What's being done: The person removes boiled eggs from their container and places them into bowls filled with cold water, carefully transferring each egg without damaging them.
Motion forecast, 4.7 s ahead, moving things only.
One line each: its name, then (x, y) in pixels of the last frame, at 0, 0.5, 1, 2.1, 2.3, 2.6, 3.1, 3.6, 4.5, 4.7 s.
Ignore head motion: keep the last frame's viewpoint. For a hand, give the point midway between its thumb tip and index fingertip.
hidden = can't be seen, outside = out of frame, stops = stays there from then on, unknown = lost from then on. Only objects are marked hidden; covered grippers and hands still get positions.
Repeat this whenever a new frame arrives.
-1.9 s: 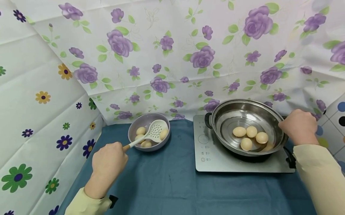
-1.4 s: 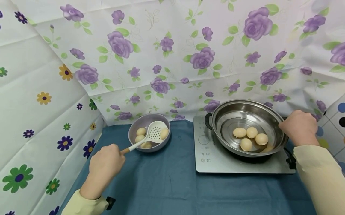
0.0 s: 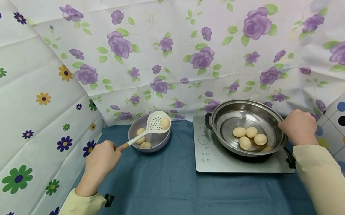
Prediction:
white slotted spoon with wooden handle: (146, 132) (164, 126) (189, 116) (228, 117) (229, 118) (229, 119) (228, 116) (225, 115) (209, 114) (199, 115)
pale brown egg: (165, 123) (181, 119) (200, 112) (243, 116) (241, 117) (243, 120) (256, 125) (262, 130) stops
left hand: (121, 150) (138, 145) (161, 134) (203, 129) (204, 130) (205, 132) (203, 130) (200, 129) (181, 130) (172, 133)

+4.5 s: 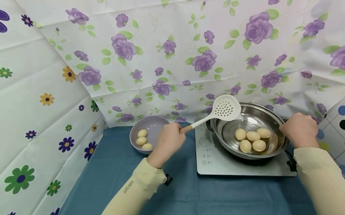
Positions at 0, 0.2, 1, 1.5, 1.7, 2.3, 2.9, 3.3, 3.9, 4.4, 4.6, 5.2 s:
white slotted spoon with wooden handle: (211, 116) (201, 117) (160, 123) (133, 127) (132, 126) (130, 127) (139, 135) (145, 135) (148, 138) stops
pale brown egg: (142, 133) (142, 133) (142, 133) (142, 133) (142, 133) (142, 133) (156, 139) (163, 136) (165, 137) (166, 138) (165, 137) (162, 134)
pale brown egg: (147, 146) (147, 146) (147, 146) (147, 146) (147, 146) (147, 146) (162, 142) (161, 143) (155, 146) stops
pale brown egg: (141, 141) (141, 141) (141, 141) (141, 141) (141, 141) (141, 141) (153, 146) (149, 146) stops
left hand: (183, 132) (174, 134) (136, 144) (112, 149) (110, 149) (106, 148) (116, 154) (121, 153) (123, 155) (123, 158) stops

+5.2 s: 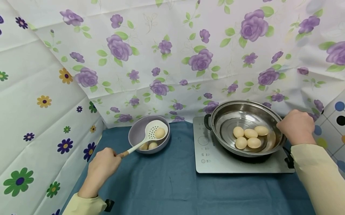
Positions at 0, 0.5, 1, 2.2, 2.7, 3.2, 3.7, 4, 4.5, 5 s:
white slotted spoon with wooden handle: (145, 140) (145, 137) (153, 132) (206, 117) (223, 118) (225, 120) (227, 119) (228, 120) (227, 116) (224, 116)
pale brown egg: (160, 133) (160, 130) (168, 125) (223, 112) (239, 116) (242, 119) (243, 121) (244, 124) (244, 129) (244, 129)
left hand: (122, 159) (122, 156) (129, 151) (176, 132) (196, 132) (200, 132) (202, 133) (203, 132) (200, 130) (198, 130)

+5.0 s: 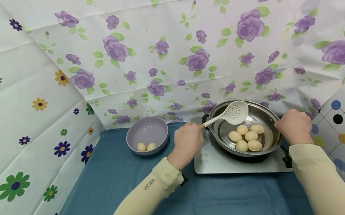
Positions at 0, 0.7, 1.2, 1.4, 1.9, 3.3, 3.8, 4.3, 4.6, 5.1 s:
white slotted spoon with wooden handle: (222, 116) (220, 117) (202, 114) (191, 116) (166, 121) (136, 141) (143, 144) (144, 143) (144, 144) (142, 141)
pale brown egg: (151, 146) (151, 146) (151, 146) (151, 146) (151, 146) (151, 146) (158, 142) (160, 139) (161, 139) (159, 135)
left hand: (195, 131) (191, 132) (174, 133) (164, 136) (141, 144) (111, 162) (116, 163) stops

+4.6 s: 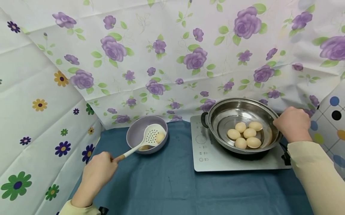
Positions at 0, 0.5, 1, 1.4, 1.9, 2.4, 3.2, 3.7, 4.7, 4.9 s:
white slotted spoon with wooden handle: (143, 143) (142, 140) (141, 136) (141, 136) (153, 132) (178, 121) (206, 117) (215, 117) (221, 118) (223, 116)
pale brown egg: (160, 137) (158, 133) (158, 128) (157, 128) (170, 125) (196, 115) (223, 112) (232, 114) (238, 119) (239, 119)
left hand: (117, 162) (116, 161) (117, 158) (117, 157) (128, 152) (150, 141) (177, 133) (189, 132) (197, 130) (197, 129)

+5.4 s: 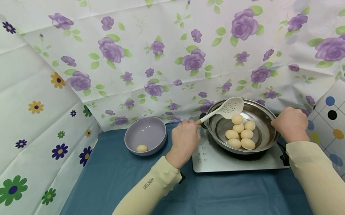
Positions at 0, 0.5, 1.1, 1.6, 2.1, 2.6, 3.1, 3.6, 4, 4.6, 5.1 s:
white slotted spoon with wooden handle: (218, 111) (215, 111) (210, 110) (195, 118) (164, 124) (137, 132) (127, 140) (138, 144) (140, 143) (139, 143) (137, 141)
pale brown egg: (142, 148) (142, 148) (142, 148) (142, 148) (142, 148) (142, 148) (142, 148) (153, 145) (156, 141) (156, 138) (154, 135)
left hand: (192, 127) (190, 126) (185, 128) (169, 136) (139, 145) (111, 153) (101, 159) (108, 162) stops

